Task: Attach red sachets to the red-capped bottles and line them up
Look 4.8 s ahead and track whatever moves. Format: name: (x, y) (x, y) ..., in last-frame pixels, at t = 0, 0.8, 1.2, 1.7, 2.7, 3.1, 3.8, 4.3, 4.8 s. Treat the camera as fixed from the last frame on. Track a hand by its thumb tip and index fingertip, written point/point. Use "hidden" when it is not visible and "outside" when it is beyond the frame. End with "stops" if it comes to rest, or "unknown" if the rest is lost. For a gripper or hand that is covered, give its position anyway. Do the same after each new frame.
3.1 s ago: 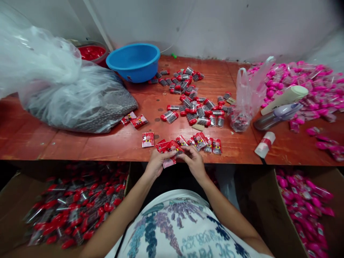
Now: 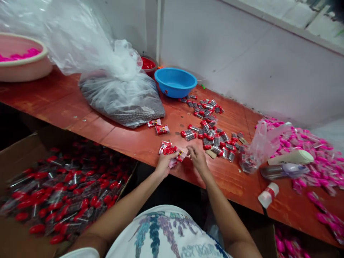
stack of red sachets: (170, 153) (175, 158) (176, 159) (176, 160) (177, 152) (181, 153) (187, 154) (185, 156) (190, 160)
red-capped bottle: (191, 136) (191, 155) (192, 159) (192, 159) (189, 163) (190, 164) (193, 165) (195, 163) (195, 167)
left hand: (180, 153)/(177, 150) (176, 150)/(176, 149) (178, 151)/(177, 150) (179, 152)/(177, 152) (189, 157)/(181, 154) (193, 163)/(187, 156) (195, 164)/(190, 159) (194, 162)/(190, 156) (199, 168)/(195, 162)
right hand: (189, 147)/(186, 148) (190, 162)/(192, 152) (191, 165)/(192, 155) (192, 165)/(193, 155) (190, 169)/(190, 159) (190, 169)/(192, 159) (194, 168)/(195, 159) (197, 167)/(198, 160) (199, 172)/(198, 165)

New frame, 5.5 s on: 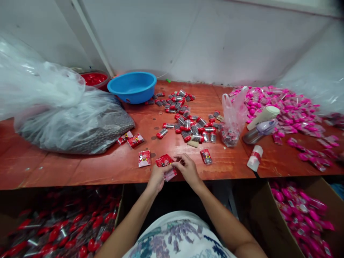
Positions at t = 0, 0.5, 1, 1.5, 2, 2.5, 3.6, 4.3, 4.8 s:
stack of red sachets: (166, 164) (152, 160) (148, 160) (156, 160) (158, 161) (158, 161) (162, 160) stops
red-capped bottle: (162, 133) (162, 133) (163, 141) (172, 158) (176, 162) (176, 165) (179, 164) (180, 166) (181, 168)
left hand: (175, 165)/(171, 161) (159, 158)/(156, 155) (152, 156)/(149, 154) (162, 155)/(160, 154) (166, 158)/(161, 156) (166, 159)/(162, 157) (174, 163)/(168, 159) stops
right hand: (174, 163)/(174, 158) (163, 158)/(156, 151) (163, 142)/(160, 140) (174, 161)/(171, 156) (177, 164)/(174, 159) (177, 168)/(173, 162) (178, 167)/(176, 162) (180, 172)/(178, 162) (180, 174)/(179, 164)

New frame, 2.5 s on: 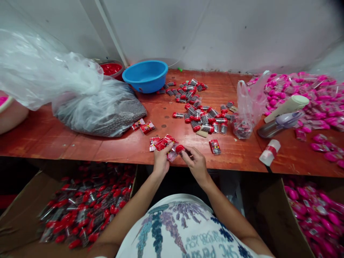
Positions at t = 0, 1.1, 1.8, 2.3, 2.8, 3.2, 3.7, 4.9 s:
stack of red sachets: (166, 145) (170, 144) (171, 143) (172, 143) (176, 146) (177, 147) (176, 149) (162, 147)
red-capped bottle: (183, 150) (186, 150) (187, 152) (187, 154) (188, 154) (188, 153) (210, 147) (211, 149)
left hand: (174, 144)/(170, 142) (181, 148)/(176, 144) (180, 151)/(175, 145) (182, 150)/(177, 144) (186, 153)/(181, 145) (187, 152)/(182, 148) (184, 151)/(181, 143) (164, 140)/(162, 141)
right hand: (184, 153)/(180, 147) (185, 153)/(183, 147) (186, 157)/(185, 148) (187, 159)/(186, 150) (186, 158)/(187, 149) (186, 158)/(186, 149) (207, 150)/(209, 144) (180, 143)/(177, 141)

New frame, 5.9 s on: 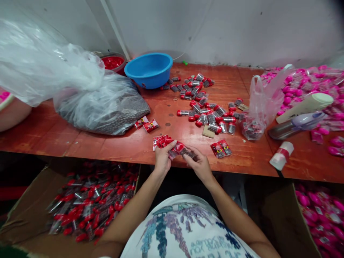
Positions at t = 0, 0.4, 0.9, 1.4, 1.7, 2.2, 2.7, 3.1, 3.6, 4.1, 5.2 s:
stack of red sachets: (167, 144) (170, 143) (175, 143) (180, 142) (182, 144) (187, 148) (183, 147) (179, 142) (175, 142) stops
red-capped bottle: (185, 150) (187, 151) (190, 152) (194, 152) (194, 151) (197, 153) (206, 148) stops
red-capped bottle: (214, 129) (214, 129) (214, 129) (214, 129) (214, 129) (214, 129) (214, 129) (214, 129) (210, 128) (190, 143) (177, 158)
left hand: (177, 141)/(171, 142) (183, 147)/(177, 144) (186, 149)/(181, 145) (191, 150)/(186, 147) (193, 150)/(188, 147) (196, 151)/(193, 149) (191, 148)/(188, 144) (187, 143)/(183, 137) (181, 141)/(178, 139) (175, 139)/(174, 139) (180, 142)/(175, 142)
right hand: (186, 155)/(184, 146) (187, 156)/(186, 147) (190, 155)/(190, 151) (193, 154)/(192, 151) (194, 155)/(194, 145) (198, 155)/(198, 152) (194, 152)/(193, 145) (193, 143)/(187, 136) (205, 129)/(208, 126) (189, 150)/(192, 133) (179, 162)/(174, 152)

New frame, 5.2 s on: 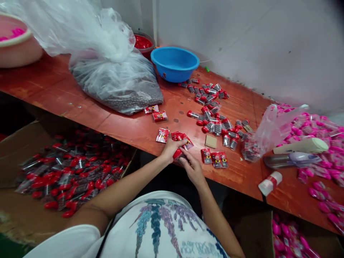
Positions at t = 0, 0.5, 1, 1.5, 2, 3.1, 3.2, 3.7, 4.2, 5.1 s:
stack of red sachets: (181, 140) (177, 142) (179, 145) (180, 145) (181, 143) (183, 143) (183, 143) (184, 144) (188, 144) (188, 143)
red-capped bottle: (180, 154) (187, 154) (196, 153) (198, 152) (197, 153) (198, 156) stops
left hand: (188, 140)/(182, 139) (186, 141)/(182, 141) (185, 142)/(182, 141) (187, 143)/(184, 141) (190, 144)/(184, 141) (194, 153)/(188, 147) (194, 153)/(189, 147) (195, 152)/(190, 148) stops
right hand: (181, 159)/(179, 148) (187, 158)/(188, 150) (195, 156)/(197, 150) (197, 157)/(200, 149) (196, 156)/(199, 150) (194, 158)/(195, 153) (194, 159)/(195, 153) (194, 158)/(195, 153) (196, 158)/(196, 153) (194, 161)/(199, 148)

